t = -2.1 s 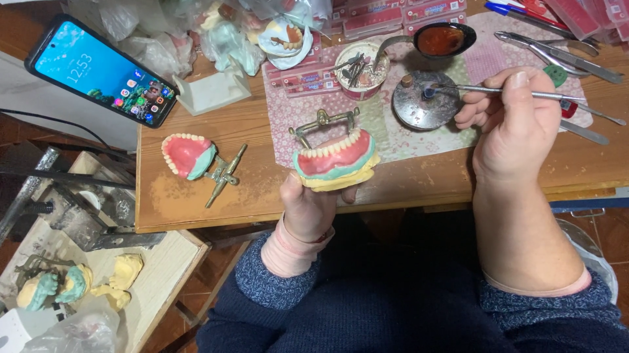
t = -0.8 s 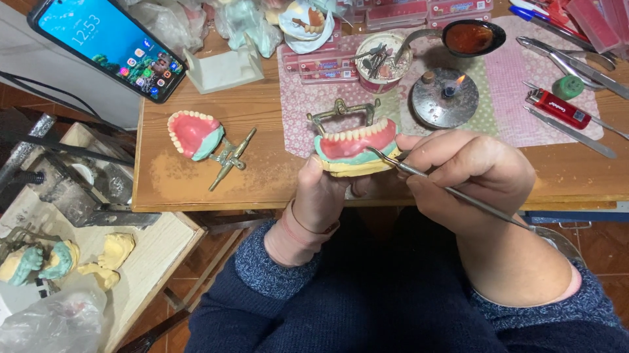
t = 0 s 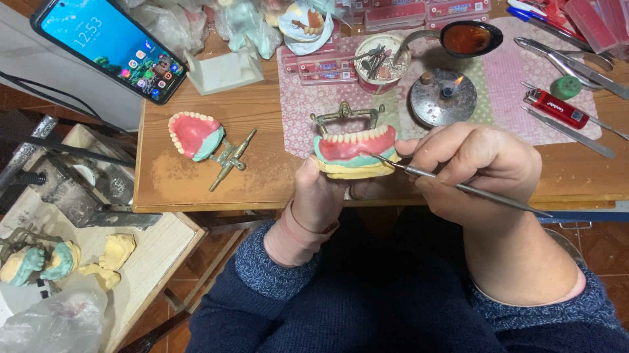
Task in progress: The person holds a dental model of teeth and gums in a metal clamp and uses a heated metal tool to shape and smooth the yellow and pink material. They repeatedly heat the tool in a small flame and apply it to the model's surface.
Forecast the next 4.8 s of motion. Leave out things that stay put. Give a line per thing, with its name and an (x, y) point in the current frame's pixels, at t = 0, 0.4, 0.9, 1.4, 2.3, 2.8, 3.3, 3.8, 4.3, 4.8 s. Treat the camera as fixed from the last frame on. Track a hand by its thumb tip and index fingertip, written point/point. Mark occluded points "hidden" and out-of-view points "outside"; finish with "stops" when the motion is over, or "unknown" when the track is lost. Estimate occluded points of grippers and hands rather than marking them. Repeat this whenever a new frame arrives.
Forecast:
double-ended metal wax spatula: (460, 186) (461, 187) (459, 187) (470, 184) (479, 175) (533, 114) (537, 114) (537, 115) (534, 118) (532, 118)
left hand: (313, 148)/(374, 140) (312, 148)/(374, 144) (310, 148)/(374, 142) (310, 147)/(376, 144) (301, 146)/(374, 142) (304, 155)/(361, 124) (323, 171)/(346, 116) (342, 170)/(348, 113) (352, 173)/(356, 125) (346, 169)/(353, 125)
right hand: (413, 174)/(445, 179) (415, 177)/(444, 182) (411, 177)/(444, 180) (419, 174)/(452, 179) (438, 167)/(460, 169) (496, 88)/(512, 100) (502, 90)/(515, 104) (503, 87)/(517, 101) (494, 92)/(508, 104) (496, 94)/(509, 104)

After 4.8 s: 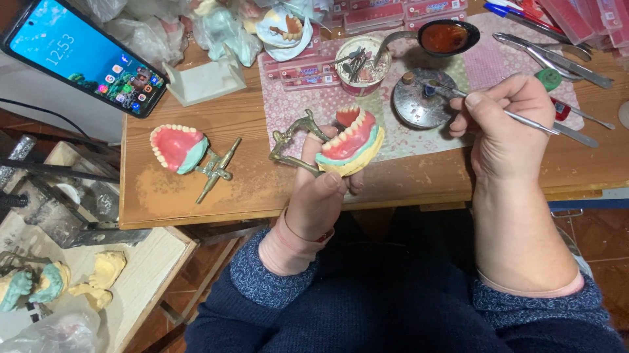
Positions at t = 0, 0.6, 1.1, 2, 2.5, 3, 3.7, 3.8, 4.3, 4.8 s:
double-ended metal wax spatula: (512, 115) (430, 178) (422, 183) (533, 83) (531, 84) (440, 162) (438, 169) (434, 174) (436, 169) (437, 168)
left hand: (331, 174)/(337, 129) (337, 177)/(341, 129) (338, 178)/(344, 129) (329, 179)/(347, 136) (327, 178)/(348, 139) (331, 176)/(350, 136) stops
right hand: (477, 92)/(490, 102) (408, 170)/(433, 169) (399, 174)/(425, 173) (498, 59)/(499, 48) (513, 64)/(500, 61) (427, 164)/(422, 155) (431, 163)/(430, 160) (425, 168)/(424, 165) (434, 162)/(429, 156) (432, 155)/(425, 149)

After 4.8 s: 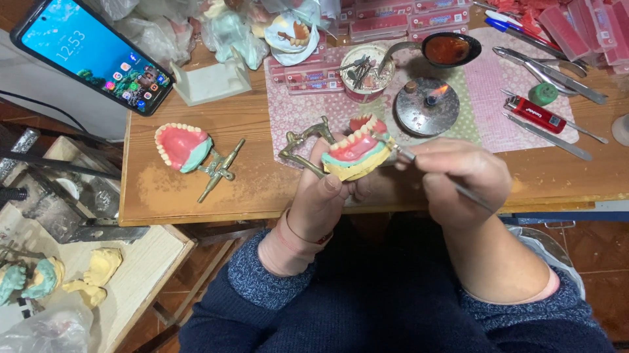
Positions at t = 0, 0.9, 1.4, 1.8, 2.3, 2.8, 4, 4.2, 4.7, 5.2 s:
dental model on metal articulator with yellow base: (350, 149) (351, 146) (361, 150) stops
double-ended metal wax spatula: (439, 174) (466, 172) (533, 78) (511, 135) (448, 165) (456, 159) (460, 171) (459, 164) (427, 180) (511, 133)
left hand: (331, 178)/(351, 137) (331, 178)/(351, 138) (346, 175)/(353, 142) stops
right hand: (435, 161)/(428, 155) (439, 164)/(434, 160) (527, 63)/(505, 66) (515, 121)/(485, 122) (462, 163)/(438, 162) (476, 159)/(453, 156) (473, 174)/(453, 162) (474, 169)/(454, 155) (427, 184)/(418, 174) (507, 133)/(484, 131)

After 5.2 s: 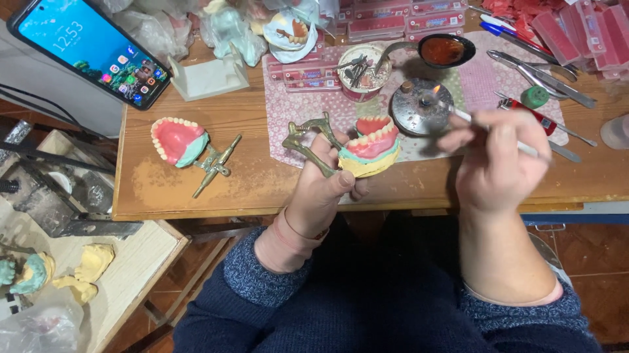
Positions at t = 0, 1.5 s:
double-ended metal wax spatula: (506, 135) (510, 123)
left hand: (345, 176)/(348, 140) (365, 190)/(353, 133)
right hand: (502, 135)/(480, 133) (505, 105)/(486, 113)

